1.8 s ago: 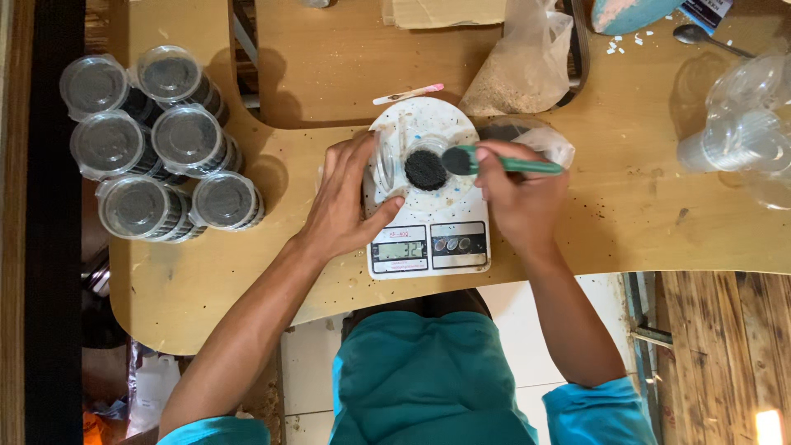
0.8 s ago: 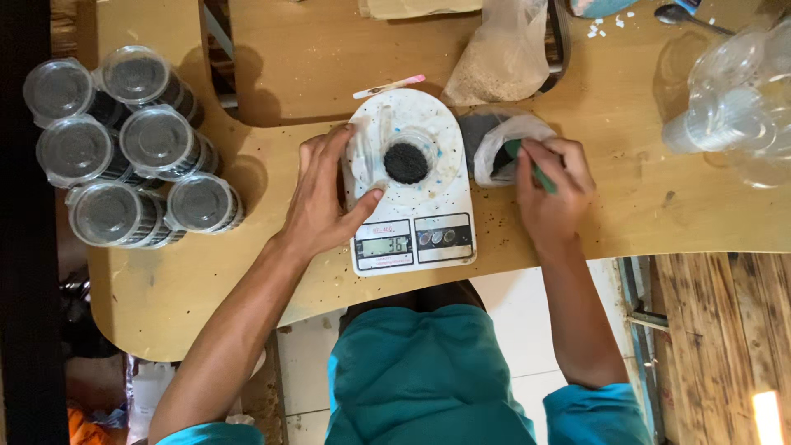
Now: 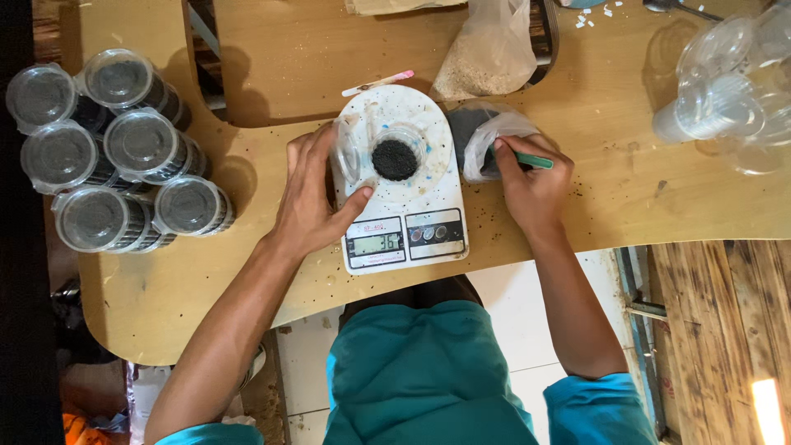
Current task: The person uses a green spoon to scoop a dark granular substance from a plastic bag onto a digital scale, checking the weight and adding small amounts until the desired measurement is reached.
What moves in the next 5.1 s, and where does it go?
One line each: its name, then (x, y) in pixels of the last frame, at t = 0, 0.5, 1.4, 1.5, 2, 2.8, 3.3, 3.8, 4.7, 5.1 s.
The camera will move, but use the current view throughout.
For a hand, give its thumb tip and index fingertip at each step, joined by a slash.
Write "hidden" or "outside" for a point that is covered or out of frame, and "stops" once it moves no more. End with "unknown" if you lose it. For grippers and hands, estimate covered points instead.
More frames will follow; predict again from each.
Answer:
green plastic spoon: (517, 157) (528, 151) (512, 157) (494, 153) (425, 162) (540, 165) (509, 156) (519, 152) (547, 160) (484, 145)
right hand: (501, 141)/(495, 136) (512, 140)/(506, 134) (496, 142)/(491, 134) (475, 141)/(472, 133) (416, 141)/(408, 131) (531, 149)/(533, 145) (498, 142)/(492, 136) (501, 144)/(494, 141) (528, 146)/(526, 139) (464, 133)/(462, 124)

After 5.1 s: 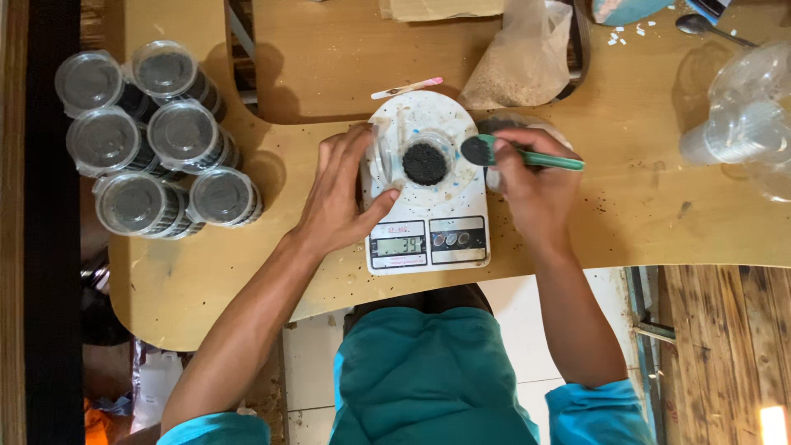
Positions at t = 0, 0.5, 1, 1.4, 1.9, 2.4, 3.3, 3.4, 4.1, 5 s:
green plastic spoon: (517, 156) (473, 168) (593, 183) (551, 172) (546, 160) (570, 161) (502, 159) (482, 164) (569, 177) (545, 164)
left hand: (394, 194)/(373, 135) (395, 194)/(376, 135) (381, 180)/(354, 121) (379, 177)/(353, 119) (385, 181)/(361, 121) (383, 182)/(361, 123) (383, 184)/(362, 128) stops
right hand: (498, 143)/(496, 133) (464, 150)/(455, 139) (582, 158)/(585, 158) (539, 136)/(537, 144) (527, 149)/(530, 140) (548, 148)/(551, 142) (483, 145)/(484, 144) (461, 149)/(462, 145) (560, 152)/(562, 146) (526, 149)/(526, 144)

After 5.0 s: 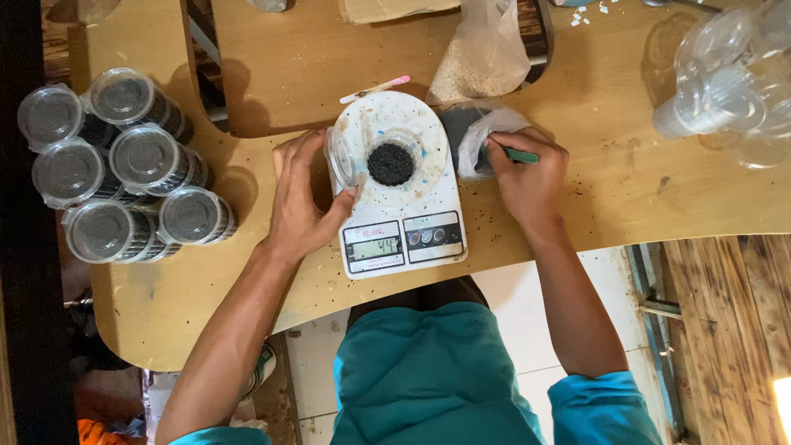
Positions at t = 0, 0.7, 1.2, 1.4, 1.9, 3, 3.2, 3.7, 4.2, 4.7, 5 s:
green plastic spoon: (509, 152) (518, 146) (549, 155) (543, 159) (455, 149) (545, 164) (517, 154) (502, 156) (516, 152) (540, 164) (530, 168)
right hand: (490, 139)/(487, 135) (496, 137)/(494, 131) (532, 142)/(530, 139) (524, 141)/(523, 140) (438, 135)/(435, 128) (537, 141)/(538, 137) (514, 134)/(510, 134) (487, 141)/(485, 136) (496, 140)/(494, 133) (522, 146)/(525, 141) (511, 151)/(514, 143)

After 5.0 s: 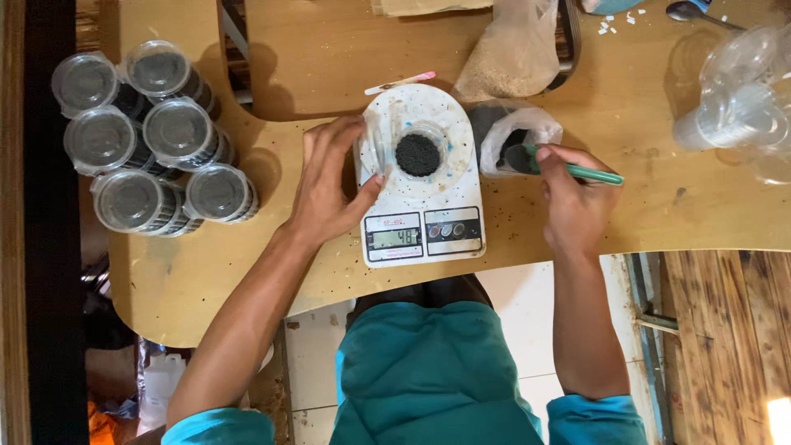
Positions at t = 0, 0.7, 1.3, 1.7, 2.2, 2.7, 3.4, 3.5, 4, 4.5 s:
green plastic spoon: (559, 167) (452, 167) (570, 156) (544, 151) (531, 152) stops
clear lidded cup of dark granules: (418, 151) (418, 151) (418, 151) (418, 151) (418, 151) (407, 141) (392, 157) (390, 156) (399, 174) (400, 175)
left hand: (379, 175)/(363, 128) (377, 175)/(364, 127) (380, 174)/(365, 129) (378, 172)/(360, 122) (381, 175)/(370, 127) (383, 175)/(387, 140) (381, 181)/(373, 131) (379, 176)/(372, 130) (386, 190)/(385, 148) (398, 197)/(386, 149)
right hand: (540, 150)/(544, 141) (439, 143)/(434, 135) (560, 137)/(557, 132) (528, 140)/(536, 134) (516, 162)/(570, 127) (387, 160)/(405, 82) (376, 170)/(383, 129) (375, 173)/(383, 129) (421, 133)/(404, 120) (418, 131)/(390, 152)

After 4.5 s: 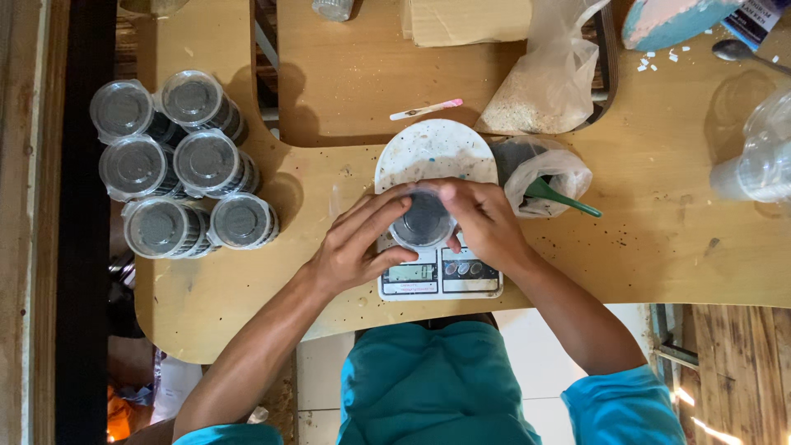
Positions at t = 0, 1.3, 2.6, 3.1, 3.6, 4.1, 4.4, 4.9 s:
clear lidded cup of dark granules: (421, 218) (406, 221) (280, 215) (248, 204) (227, 210) (224, 218) stops
left hand: (419, 250)/(410, 201) (393, 255)/(412, 230) (281, 253)/(279, 225) (253, 235)/(241, 218) (241, 233)/(230, 218) (244, 233)/(222, 224) (291, 271)/(278, 261) (347, 243)/(346, 224)
right hand: (444, 184)/(414, 200) (434, 213)/(407, 186) (385, 249)/(386, 189) (407, 196)/(421, 157) (408, 192)/(418, 159) (408, 194)/(414, 164) (507, 163)/(515, 167) outside

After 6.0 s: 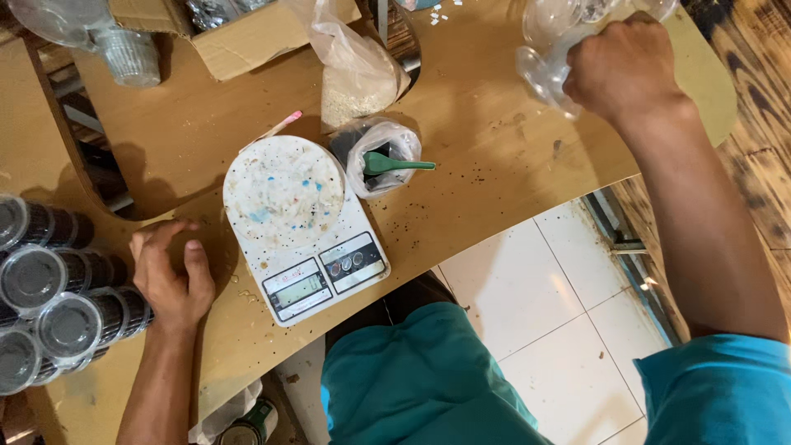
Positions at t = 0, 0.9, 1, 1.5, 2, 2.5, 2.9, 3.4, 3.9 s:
empty clear cup with hinged lid: hidden (582, 57) (577, 56) (567, 52) (310, 182) (269, 210) (269, 196) stops
left hand: (189, 241)/(183, 225) (189, 239)/(183, 222) (190, 239)/(182, 222) (186, 241)/(182, 224) (199, 252)/(177, 227) (237, 296)/(172, 223) (256, 289)/(178, 222) (260, 266)/(197, 209) (260, 263)/(198, 207)
right hand: (584, 77)/(588, 79) (607, 69)/(589, 63) (610, 61)/(602, 62) (604, 59)/(596, 52) (339, 203)/(331, 205) (278, 242)/(262, 247) (383, 158)/(383, 148) (387, 173)/(390, 160) (392, 166)/(380, 164)

